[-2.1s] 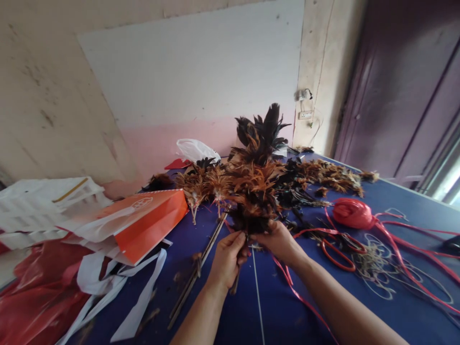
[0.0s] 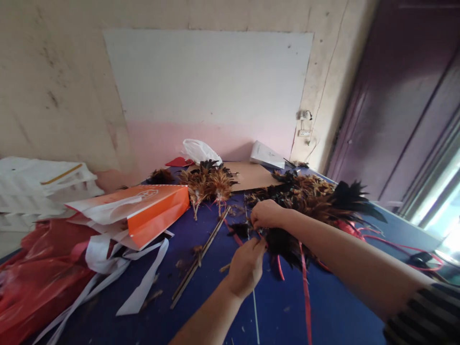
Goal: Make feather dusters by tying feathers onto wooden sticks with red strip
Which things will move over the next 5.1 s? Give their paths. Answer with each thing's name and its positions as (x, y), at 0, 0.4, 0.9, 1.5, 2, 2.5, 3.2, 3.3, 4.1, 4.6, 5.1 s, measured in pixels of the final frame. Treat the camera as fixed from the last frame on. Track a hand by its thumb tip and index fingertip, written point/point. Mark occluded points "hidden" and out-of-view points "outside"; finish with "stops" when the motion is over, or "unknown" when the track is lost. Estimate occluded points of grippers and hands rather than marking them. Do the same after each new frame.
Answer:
brown and black feather duster on a stick: (305, 211) (300, 237) (280, 185) (239, 179) (246, 183) (261, 185) (261, 190) (260, 189) (259, 195) stops
red plastic strip: (305, 278) (253, 214) (221, 254) (292, 264) hidden hidden (284, 283) (283, 284) (284, 292) (287, 293) (302, 295)
left hand: (264, 249)/(270, 240) (266, 251)/(274, 250) (260, 233)/(261, 236) (237, 220)/(237, 225) (242, 223)/(243, 229) (251, 230)/(251, 233) (252, 226)/(253, 237) (252, 227)/(253, 237) (254, 232)/(252, 239) (251, 229)/(251, 236) (249, 228)/(248, 234)
right hand: (258, 228)/(255, 227) (245, 143)/(241, 146) (278, 252)/(277, 251) (321, 292)/(326, 309) unknown

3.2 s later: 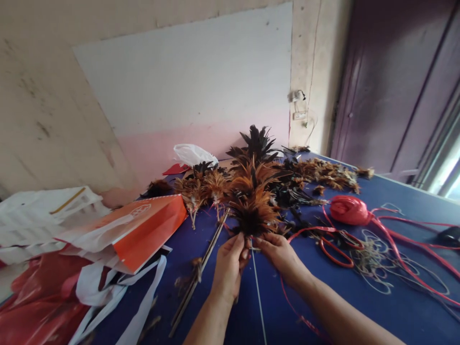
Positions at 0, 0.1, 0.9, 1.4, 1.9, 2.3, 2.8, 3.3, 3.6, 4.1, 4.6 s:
brown and black feather duster on a stick: (252, 190) (251, 188) (252, 195) (247, 197) (249, 197) (255, 195) (242, 195) (235, 197) (242, 196) (258, 196) (257, 196)
red plastic strip: (289, 297) (288, 298) (291, 308) (294, 310) (312, 309) (311, 272) (274, 248) (297, 278) (295, 283) (295, 233) (292, 282)
small bunch of dark feathers: hidden hidden hidden hidden hidden (286, 208) (281, 212) (271, 204) (257, 220) (260, 234) (253, 233)
left hand: (245, 234)/(250, 245) (246, 234)/(249, 245) (250, 238)/(250, 246) (247, 236)/(249, 243) (245, 235)/(245, 241) (248, 237)/(250, 242) (240, 234)/(243, 237) (237, 233)/(239, 235) (243, 233)/(247, 239) (250, 238)/(252, 250) (250, 237)/(254, 248)
right hand: (254, 236)/(257, 248) (254, 238)/(257, 249) (253, 247)/(254, 262) (253, 243)/(254, 253) (257, 239)/(254, 249) (279, 237)/(282, 248) (272, 243)/(280, 248) (276, 221)/(282, 230) (256, 240)/(257, 245) stops

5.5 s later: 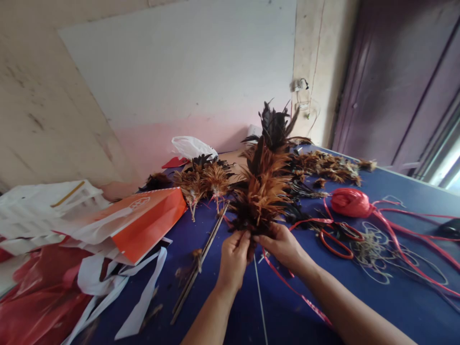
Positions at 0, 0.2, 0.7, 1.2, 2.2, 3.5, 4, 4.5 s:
brown and black feather duster on a stick: (264, 182) (270, 182) (275, 183) (272, 190) (303, 194) (348, 179) (344, 180) (265, 180)
red plastic strip: (291, 287) (291, 285) (288, 291) (283, 293) (291, 309) (215, 220) (241, 233) (262, 243)
left hand: (252, 231)/(254, 240) (257, 237)/(258, 238) (251, 238)/(259, 226) (249, 241)/(254, 226) (257, 245)/(263, 244) (271, 258)/(266, 283) (271, 260)/(263, 280) (248, 234)/(253, 248)
right hand: (254, 236)/(253, 233) (256, 235)/(253, 232) (257, 231)/(255, 232) (255, 240)/(258, 254) (241, 230)/(244, 244) unknown

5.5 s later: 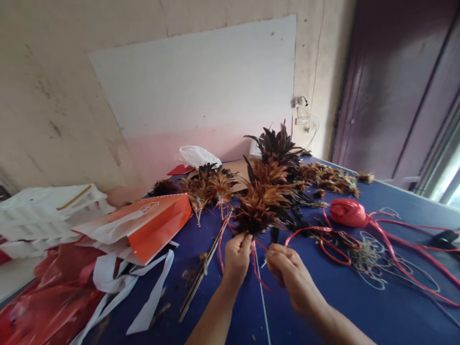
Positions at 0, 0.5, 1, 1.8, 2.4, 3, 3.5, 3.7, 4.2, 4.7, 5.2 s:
brown and black feather duster on a stick: (260, 186) (258, 185) (262, 191) (261, 184) (271, 196) (262, 189) (274, 187) (278, 190) (267, 188) (297, 196) (289, 193)
red plastic strip: (257, 273) (273, 280) (235, 248) (251, 276) (259, 291) (277, 266) (289, 266) (288, 264) (266, 286) (231, 264) (266, 275)
right hand: (269, 252)/(279, 267) (260, 247)/(266, 260) (237, 260)/(240, 278) (277, 228)/(255, 249) (241, 246)/(246, 255) (263, 237)/(266, 238) (270, 240)/(269, 237) (271, 232)/(268, 233) (265, 236)/(265, 235) (265, 231)/(273, 246) (264, 239)/(268, 242)

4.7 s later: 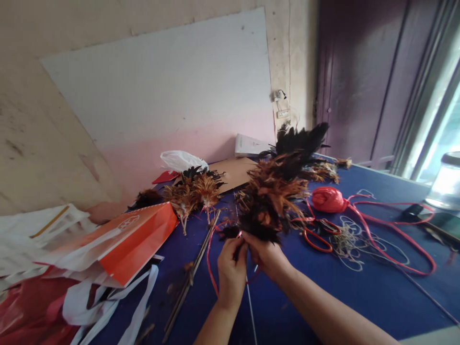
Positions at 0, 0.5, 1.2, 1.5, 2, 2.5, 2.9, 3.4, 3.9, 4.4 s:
brown and black feather duster on a stick: (275, 192) (266, 190) (243, 190) (229, 190) (168, 187) (199, 186) (205, 186) (215, 185) (224, 185) (226, 182)
red plastic strip: (212, 273) (247, 279) (240, 282) (238, 282) (259, 263) (277, 247) (260, 244) (291, 262) (286, 262) (286, 261)
small bunch of dark feathers: hidden hidden hidden hidden (240, 253) (240, 253) (242, 267) (219, 223) (222, 224) hidden
left hand: (247, 244)/(248, 241) (249, 244)/(249, 250) (237, 238)/(237, 247) (228, 237)/(229, 238) (186, 231)/(188, 230) (208, 231)/(209, 232) (211, 232)/(214, 233) (218, 233)/(222, 238) (213, 233)/(222, 244) (217, 233)/(224, 244)
right hand: (246, 233)/(256, 247) (244, 241)/(249, 244) (245, 241)/(254, 251) (246, 242)/(247, 244) unknown

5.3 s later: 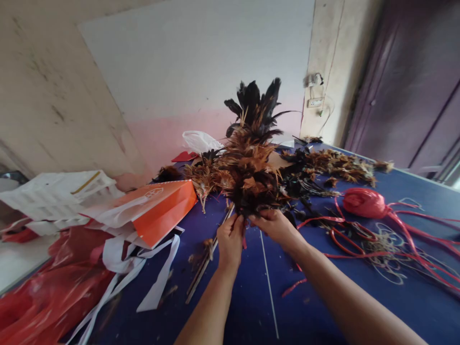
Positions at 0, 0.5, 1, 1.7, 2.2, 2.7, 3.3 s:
brown and black feather duster on a stick: (253, 161) (280, 171) (322, 196) (303, 231) (165, 155) (244, 162) (262, 168)
red plastic strip: (331, 256) (282, 265) (336, 242) (310, 160) (320, 212) (335, 287) (357, 293)
left hand: (244, 216)/(248, 225) (253, 224)/(260, 219) (271, 234)/(272, 223) (233, 252)/(242, 245) (168, 222)/(165, 228) (238, 226)/(237, 234) (252, 236)/(253, 234)
right hand: (251, 216)/(252, 226) (251, 213)/(249, 223) (271, 194)/(268, 197) (310, 147)/(299, 149) unknown

